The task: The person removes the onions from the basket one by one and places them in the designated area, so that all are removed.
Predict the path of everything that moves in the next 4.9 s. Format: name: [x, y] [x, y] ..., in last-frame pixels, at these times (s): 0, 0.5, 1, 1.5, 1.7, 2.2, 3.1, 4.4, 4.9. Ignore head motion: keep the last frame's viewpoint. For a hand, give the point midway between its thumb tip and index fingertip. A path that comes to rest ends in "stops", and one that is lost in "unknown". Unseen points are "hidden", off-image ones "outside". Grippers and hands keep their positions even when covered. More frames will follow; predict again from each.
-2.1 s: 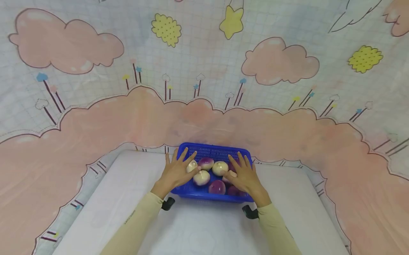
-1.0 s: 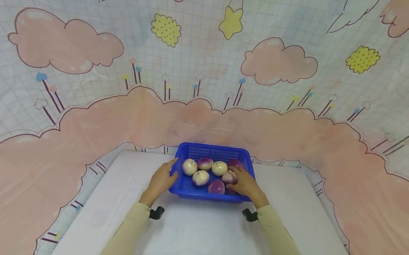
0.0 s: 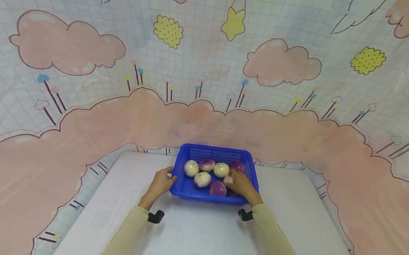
pale pinkish-white onion: [229, 181] [229, 180] [229, 177] [232, 171] [235, 170] [249, 168] [271, 184] [268, 193] [270, 194]
right hand: [222, 180] [222, 178] [222, 175] [226, 170] [229, 169] [243, 167] [266, 182] [265, 183] [265, 170]

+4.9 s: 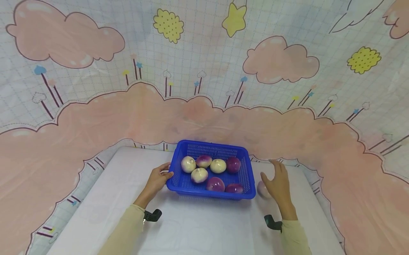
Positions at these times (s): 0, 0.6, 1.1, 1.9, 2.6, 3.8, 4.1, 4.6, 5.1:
half-purple, half-white onion: [215, 185] [215, 185] [215, 185] [215, 185] [215, 185] [216, 179] [218, 176] [221, 173] [227, 172]
right hand: [262, 167] [247, 160] [225, 166] [214, 174] [210, 180] [212, 177] [214, 174] [218, 172] [224, 170]

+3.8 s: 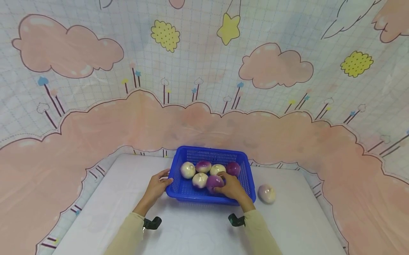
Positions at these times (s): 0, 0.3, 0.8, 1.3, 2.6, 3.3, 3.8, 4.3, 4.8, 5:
half-purple, half-white onion: [215, 184] [217, 180] [220, 178] [225, 176] [262, 179] [274, 188] [283, 195] [286, 200] [283, 205] [282, 206]
right hand: [211, 181] [213, 179] [217, 177] [222, 175] [260, 180] [272, 190] [280, 196] [284, 201] [279, 201] [278, 202]

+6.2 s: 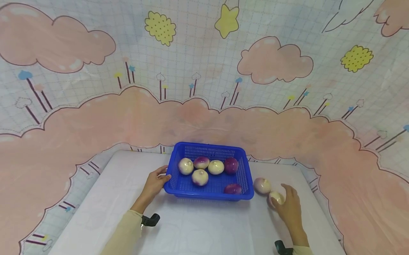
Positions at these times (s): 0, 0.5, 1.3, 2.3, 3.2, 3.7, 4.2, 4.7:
right hand: [273, 191] [270, 183] [249, 171] [223, 168] [203, 166] [198, 169] [196, 173] [196, 174]

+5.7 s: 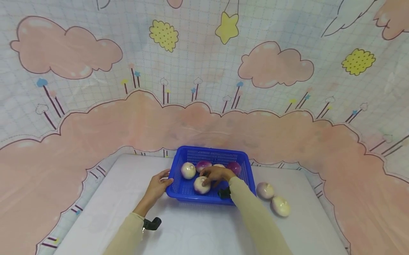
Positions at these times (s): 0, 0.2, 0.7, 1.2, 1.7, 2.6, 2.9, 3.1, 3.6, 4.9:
white onion with purple tinge: [203, 185] [202, 184] [200, 178] [203, 170] [209, 170] [233, 168] [243, 168] [250, 168] [264, 171] [283, 185]
right hand: [197, 181] [196, 179] [195, 174] [199, 167] [206, 166] [232, 164] [242, 164] [249, 165] [264, 168] [284, 181]

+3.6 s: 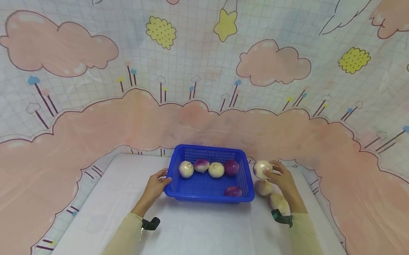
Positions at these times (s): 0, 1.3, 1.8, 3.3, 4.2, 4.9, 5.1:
white onion with purple tinge: [263, 169] [280, 182] [279, 187] stops
right hand: [262, 166] [281, 179] [281, 183] [276, 170] [250, 161] [232, 158] [228, 159]

